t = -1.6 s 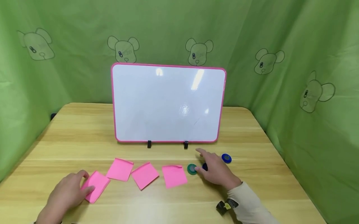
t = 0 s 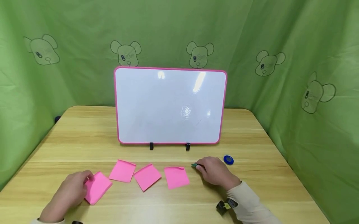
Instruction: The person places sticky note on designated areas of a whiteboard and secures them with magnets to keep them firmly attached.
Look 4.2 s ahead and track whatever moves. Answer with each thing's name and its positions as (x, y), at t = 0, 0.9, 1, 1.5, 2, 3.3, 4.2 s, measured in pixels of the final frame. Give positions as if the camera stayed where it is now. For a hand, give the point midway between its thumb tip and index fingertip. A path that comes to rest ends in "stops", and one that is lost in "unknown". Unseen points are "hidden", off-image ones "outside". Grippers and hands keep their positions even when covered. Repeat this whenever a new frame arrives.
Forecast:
pink sticky note: (98, 188) (99, 179) (99, 177) (99, 170) (99, 159) (110, 142) (119, 130)
green round magnet: (195, 166) (197, 159) (197, 158) (198, 155) (198, 147) (195, 131) (193, 126)
left hand: (99, 182) (107, 170) (107, 169) (107, 162) (108, 153) (114, 141) (120, 130)
right hand: (205, 165) (206, 158) (206, 157) (207, 156) (206, 148) (203, 134) (201, 127)

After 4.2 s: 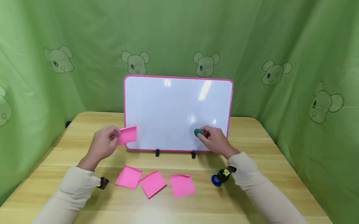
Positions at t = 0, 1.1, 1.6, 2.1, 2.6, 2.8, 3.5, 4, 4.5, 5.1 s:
pink sticky note: (127, 136) (132, 127) (135, 122) (139, 117) (140, 115) (140, 114) (143, 114) (144, 113) (146, 111) (146, 109)
green round magnet: (199, 133) (196, 125) (194, 123) (191, 118) (188, 113) (186, 111) (181, 106) (174, 105) (168, 103) (160, 103)
left hand: (128, 135) (135, 123) (139, 119) (143, 114) (144, 112) (144, 112) (146, 112) (147, 111) (148, 109) (149, 108)
right hand: (207, 134) (204, 127) (203, 124) (199, 120) (196, 114) (195, 111) (190, 106) (184, 104) (178, 104) (171, 103)

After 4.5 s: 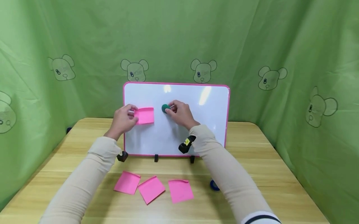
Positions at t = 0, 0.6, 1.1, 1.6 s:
green round magnet: (166, 108) (159, 108) (153, 107) (147, 105)
right hand: (176, 109) (169, 108) (164, 107) (160, 105)

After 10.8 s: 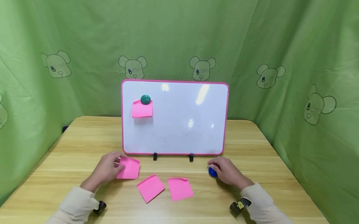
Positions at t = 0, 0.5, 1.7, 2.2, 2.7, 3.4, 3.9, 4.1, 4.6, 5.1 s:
pink sticky note: (128, 168) (132, 162) (141, 153) (143, 150) (147, 147) (152, 143) (157, 140) (157, 138) (158, 135) (162, 132)
blue round magnet: (213, 172) (211, 165) (209, 155) (209, 150) (206, 145) (204, 141) (202, 140) (201, 139) (199, 135) (196, 131)
left hand: (135, 161) (139, 156) (146, 150) (148, 147) (152, 144) (158, 140) (161, 137) (162, 136) (164, 133) (168, 130)
right hand: (218, 164) (218, 160) (216, 150) (216, 147) (213, 144) (209, 141) (207, 139) (206, 138) (203, 134) (202, 131)

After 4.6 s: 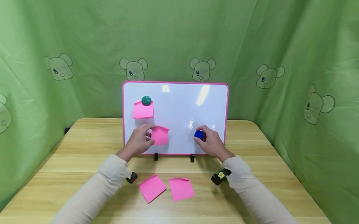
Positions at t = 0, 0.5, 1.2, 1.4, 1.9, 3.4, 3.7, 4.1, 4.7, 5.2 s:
pink sticky note: (159, 136) (163, 132) (166, 129) (167, 127) (170, 123) (173, 114) (175, 112) (176, 109) stops
blue round magnet: (199, 136) (197, 131) (194, 128) (192, 127) (190, 122) (182, 109) (180, 106) (181, 103) (180, 100) (179, 99)
left hand: (165, 134) (168, 131) (171, 127) (172, 125) (175, 121) (179, 113) (179, 110) (180, 108) stops
right hand: (204, 134) (203, 131) (200, 128) (198, 126) (196, 122) (190, 108) (190, 105) (190, 103) (189, 100) (188, 99)

